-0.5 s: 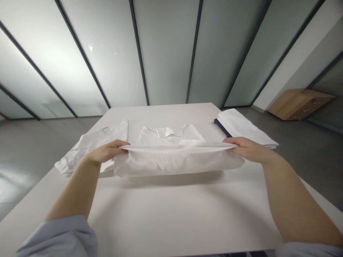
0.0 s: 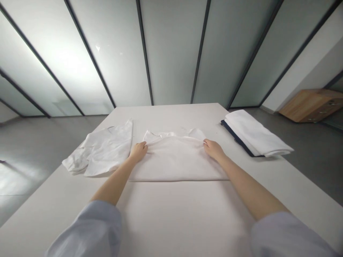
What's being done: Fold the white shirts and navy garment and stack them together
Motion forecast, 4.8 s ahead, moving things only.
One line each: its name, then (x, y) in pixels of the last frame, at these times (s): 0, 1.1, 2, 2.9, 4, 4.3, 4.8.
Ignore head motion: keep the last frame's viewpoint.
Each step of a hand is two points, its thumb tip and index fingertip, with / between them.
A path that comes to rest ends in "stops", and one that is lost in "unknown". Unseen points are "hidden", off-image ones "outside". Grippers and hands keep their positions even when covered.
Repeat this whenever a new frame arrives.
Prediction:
white shirt: (177, 156) (177, 156) (177, 152) (177, 138) (175, 140) (173, 142) (177, 144)
left hand: (145, 146)/(146, 149) (142, 138)/(140, 136) (173, 146)/(166, 139) (176, 144)/(173, 143) (153, 149)/(147, 142) (153, 147)/(148, 148) (164, 158)/(161, 146)
right hand: (204, 144)/(202, 145) (206, 136)/(207, 134) (174, 144)/(178, 137) (179, 145)/(179, 144) (202, 147)/(205, 142) (204, 146)/(206, 140) (173, 147)/(172, 139)

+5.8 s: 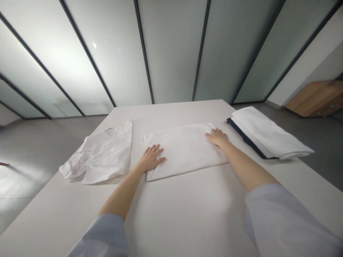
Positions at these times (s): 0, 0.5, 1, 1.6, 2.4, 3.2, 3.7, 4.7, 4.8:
white shirt: (183, 149) (185, 151) (179, 153) (179, 153) (185, 158) (185, 162) stops
left hand: (164, 158)/(162, 149) (184, 145)/(181, 135) (157, 139)/(150, 134) (167, 155)/(162, 144) (166, 148)/(159, 144) (167, 147)/(166, 138) (163, 143)/(164, 139) (164, 153)/(162, 149) (162, 151)/(160, 147)
right hand: (207, 133)/(212, 131) (191, 156)/(193, 147) (190, 156)/(191, 148) (195, 150)/(194, 144) (205, 147)/(206, 145) (207, 150)/(202, 142) (207, 150)/(201, 141) (204, 152)/(201, 147) (205, 150)/(203, 149)

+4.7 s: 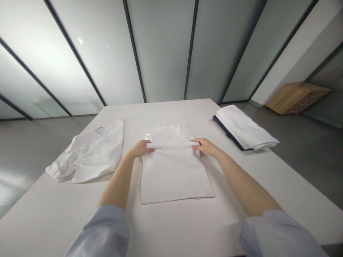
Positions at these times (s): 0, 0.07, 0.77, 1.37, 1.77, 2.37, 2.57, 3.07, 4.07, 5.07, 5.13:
white shirt: (174, 158) (174, 158) (171, 124) (172, 137) (173, 138) (173, 141) (173, 142) (171, 145) (174, 147) (176, 146) (177, 146)
left hand: (155, 150)/(153, 146) (153, 148)/(152, 145) (151, 137)/(153, 131) (152, 149)/(154, 142) (153, 150)/(154, 141) (153, 144)/(153, 143) (153, 142)/(152, 143) (149, 143)/(148, 147) (161, 149)/(156, 138) (149, 141)/(147, 136) (149, 141)/(147, 136)
right hand: (192, 148)/(190, 143) (193, 146)/(191, 144) (197, 136)/(193, 129) (196, 150)/(191, 144) (193, 150)/(191, 142) (193, 146)/(190, 144) (194, 143)/(192, 141) (193, 143)/(194, 136) (188, 149)/(189, 146) (178, 146)/(181, 143) (179, 145)/(181, 142)

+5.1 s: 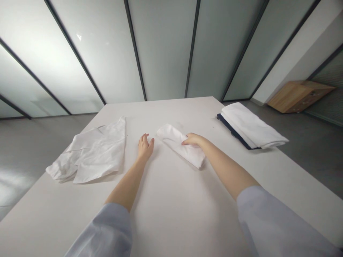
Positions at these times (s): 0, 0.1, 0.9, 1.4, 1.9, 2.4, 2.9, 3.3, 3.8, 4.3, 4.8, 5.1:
white shirt: (180, 145) (180, 145) (253, 117) (254, 119) (256, 122) stops
white shirt: (94, 152) (94, 152) (94, 152) (94, 152) (94, 152) (94, 152) (94, 152) (94, 152) (94, 150) (177, 138) (174, 139) (174, 140)
left hand: (152, 139)/(149, 135) (152, 139)/(149, 135) (150, 140)/(149, 136) (150, 140)/(148, 137) (154, 142)/(152, 138) (157, 147)/(156, 142) (157, 147)/(156, 142) (154, 146)/(153, 140) (124, 143)/(120, 143) (165, 150)/(173, 149) (164, 143)/(157, 137) (162, 144)/(163, 144)
right hand: (182, 144)/(184, 141) (183, 144)/(184, 141) (256, 107)/(263, 112) unknown

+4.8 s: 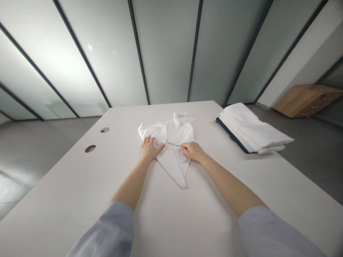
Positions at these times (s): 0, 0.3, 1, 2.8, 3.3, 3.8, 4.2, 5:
white shirt: (170, 141) (171, 142) (171, 132) (176, 141) (178, 141) (176, 143) (176, 144) (169, 142)
left hand: (163, 146)/(157, 140) (160, 147)/(162, 147) (131, 139)/(133, 139) (164, 154)/(163, 155) (167, 157)/(171, 153) (164, 150)/(164, 154) (166, 162)/(164, 148) (130, 143)/(129, 139)
right hand: (182, 147)/(182, 152) (188, 142)/(191, 133) (210, 135)/(207, 131) (190, 145)/(189, 138) (200, 136)/(197, 137) unknown

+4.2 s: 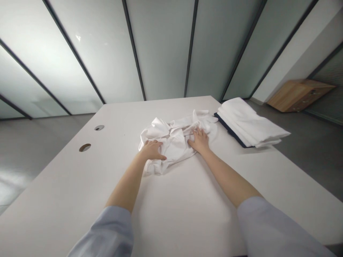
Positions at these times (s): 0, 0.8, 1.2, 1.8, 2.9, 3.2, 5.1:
white shirt: (175, 141) (168, 138) (169, 138) (167, 137) (162, 145) (160, 154) (168, 166)
left hand: (165, 158)/(163, 145) (127, 140)/(126, 136) (138, 134)/(133, 126) (156, 143)/(151, 138) (150, 140)/(142, 137) (154, 143)/(148, 142) (135, 138)/(137, 139)
right hand: (190, 139)/(192, 130) (195, 138)/(195, 134) (195, 139)/(193, 130) (206, 133)/(204, 126) (210, 131)/(211, 127) (192, 135)/(192, 127) (196, 134)/(195, 135)

